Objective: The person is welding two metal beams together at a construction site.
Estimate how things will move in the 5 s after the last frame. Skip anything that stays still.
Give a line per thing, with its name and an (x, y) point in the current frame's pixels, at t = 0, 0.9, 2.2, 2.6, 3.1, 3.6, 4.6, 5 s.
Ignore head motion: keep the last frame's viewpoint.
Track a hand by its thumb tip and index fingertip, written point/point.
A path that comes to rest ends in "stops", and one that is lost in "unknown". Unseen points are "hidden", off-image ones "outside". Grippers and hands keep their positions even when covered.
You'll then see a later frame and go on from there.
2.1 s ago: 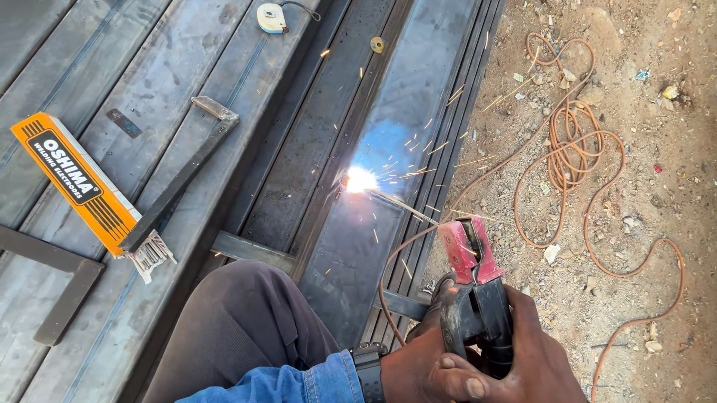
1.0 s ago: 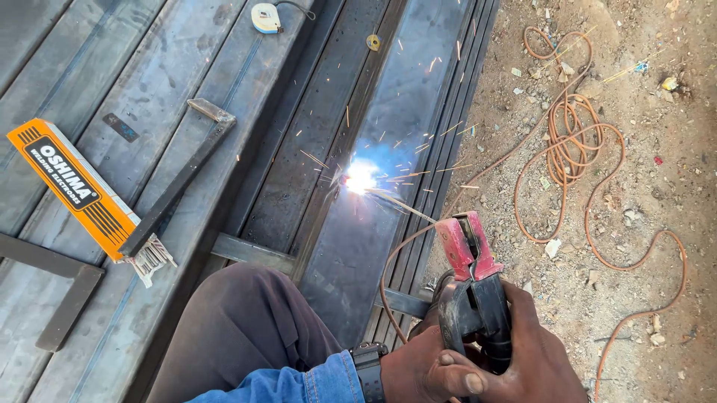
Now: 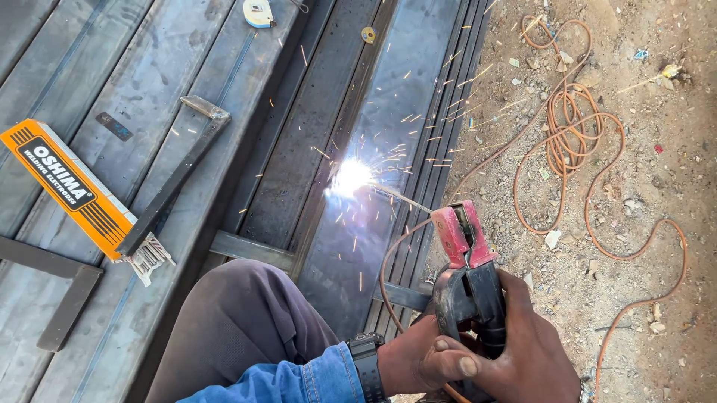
left hand: (470, 360)/(498, 323) (467, 360)/(482, 340) (463, 351)/(498, 308) (465, 344)/(490, 327) (464, 348)/(499, 318) (466, 340)/(491, 325) (464, 336)/(489, 323) (466, 336)/(493, 315)
right hand: (444, 341)/(494, 269) (443, 338)/(490, 263) (442, 332)/(490, 262) (441, 331)/(490, 268) (440, 333)/(490, 267) (442, 330)/(489, 270) (431, 319)/(485, 260) (436, 319)/(485, 260)

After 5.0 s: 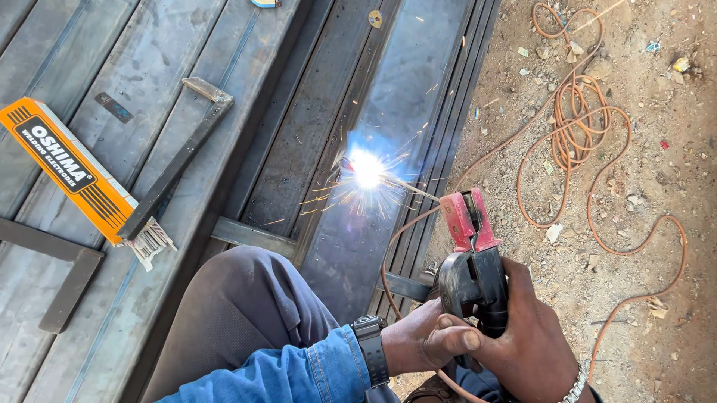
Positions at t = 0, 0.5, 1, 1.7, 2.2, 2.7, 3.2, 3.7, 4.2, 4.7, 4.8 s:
left hand: (474, 333)/(500, 312) (470, 328)/(494, 305) (472, 327)/(504, 307) (469, 327)/(497, 304) (470, 322)/(493, 303) (468, 318)/(498, 305) (468, 317)/(495, 301) (465, 313)/(497, 294) (467, 316)/(493, 294) (466, 307)/(499, 296) (466, 307)/(498, 294)
right hand: (443, 314)/(494, 256) (439, 308)/(497, 255) (440, 309)/(498, 254) (444, 311)/(497, 253) (446, 308)/(492, 251) (444, 309)/(494, 252) (445, 305)/(494, 249) (441, 303)/(492, 250) (443, 305)/(494, 252) (437, 300)/(489, 251) (438, 300)/(488, 249)

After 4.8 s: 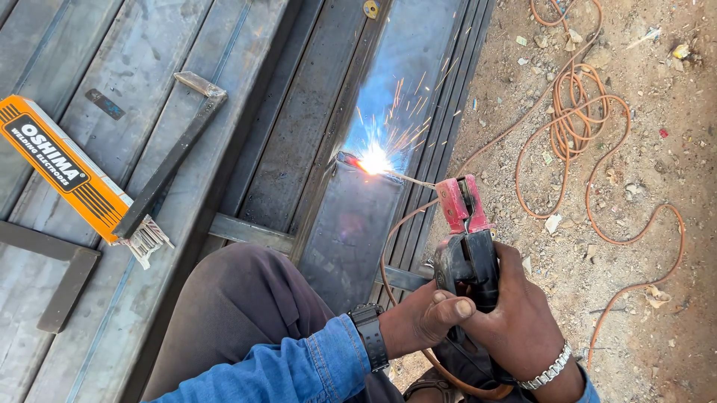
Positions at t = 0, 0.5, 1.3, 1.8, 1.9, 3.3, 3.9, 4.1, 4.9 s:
left hand: (465, 301)/(498, 286) (462, 306)/(482, 324) (470, 298)/(501, 283) (468, 296)/(498, 283) (469, 296)/(500, 282) (467, 291)/(495, 284) (467, 290)/(486, 292) (470, 289)/(481, 298) (464, 283)/(485, 277)
right hand: (437, 293)/(487, 240) (441, 295)/(490, 240) (439, 291)/(490, 240) (437, 291)/(487, 241) (438, 290)/(489, 239) (438, 287)/(489, 237) (438, 284)/(485, 240) (451, 284)/(489, 239) (437, 279)/(486, 240)

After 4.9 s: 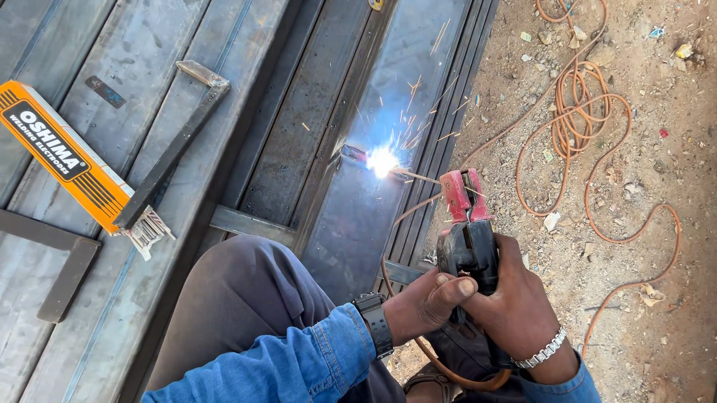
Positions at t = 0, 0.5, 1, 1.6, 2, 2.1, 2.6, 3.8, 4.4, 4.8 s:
left hand: (468, 281)/(487, 275) (468, 281)/(484, 283) (468, 275)/(478, 290) (465, 273)/(478, 285) (466, 275)/(479, 295) (465, 275)/(480, 297) (467, 270)/(478, 297) (465, 263)/(477, 293) stops

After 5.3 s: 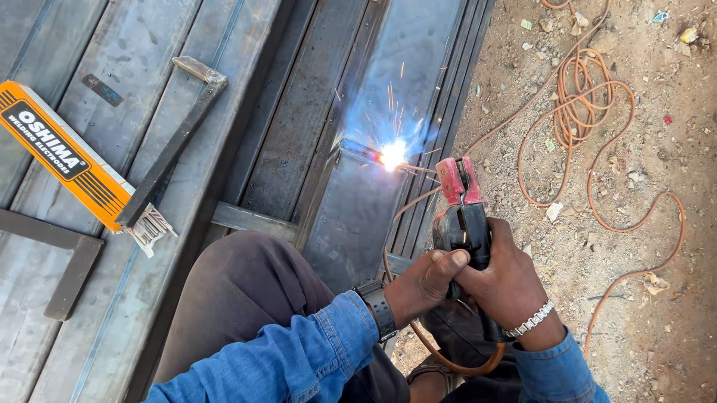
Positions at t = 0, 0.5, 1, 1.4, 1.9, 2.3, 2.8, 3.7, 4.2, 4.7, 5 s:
left hand: (460, 250)/(477, 282) (461, 251)/(474, 279) (460, 251)/(471, 282) (459, 247)/(473, 276) (456, 247)/(473, 271) stops

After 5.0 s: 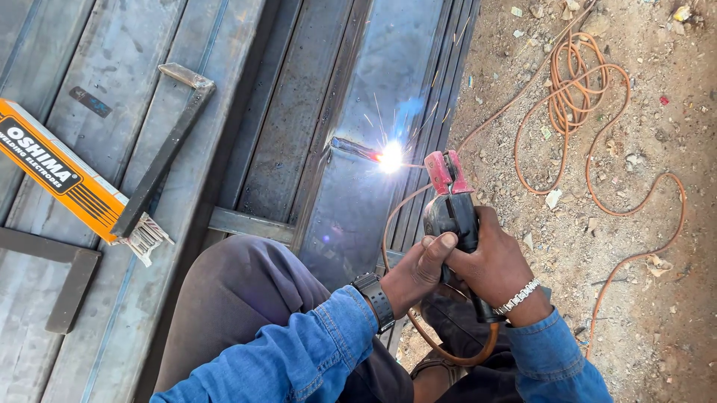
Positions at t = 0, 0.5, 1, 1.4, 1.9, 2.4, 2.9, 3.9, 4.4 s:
left hand: (450, 235)/(468, 264) (448, 232)/(466, 260) (444, 230)/(465, 253) (444, 230)/(463, 256) (443, 230)/(462, 255) (444, 228)/(464, 255) (443, 226)/(465, 246) stops
right hand: (434, 246)/(471, 217) (438, 241)/(471, 217) (437, 238)/(470, 214) (433, 238)/(469, 215) (433, 238)/(467, 214) (432, 235)/(467, 215) (426, 236)/(464, 214) (430, 235)/(467, 216) (431, 232)/(467, 217)

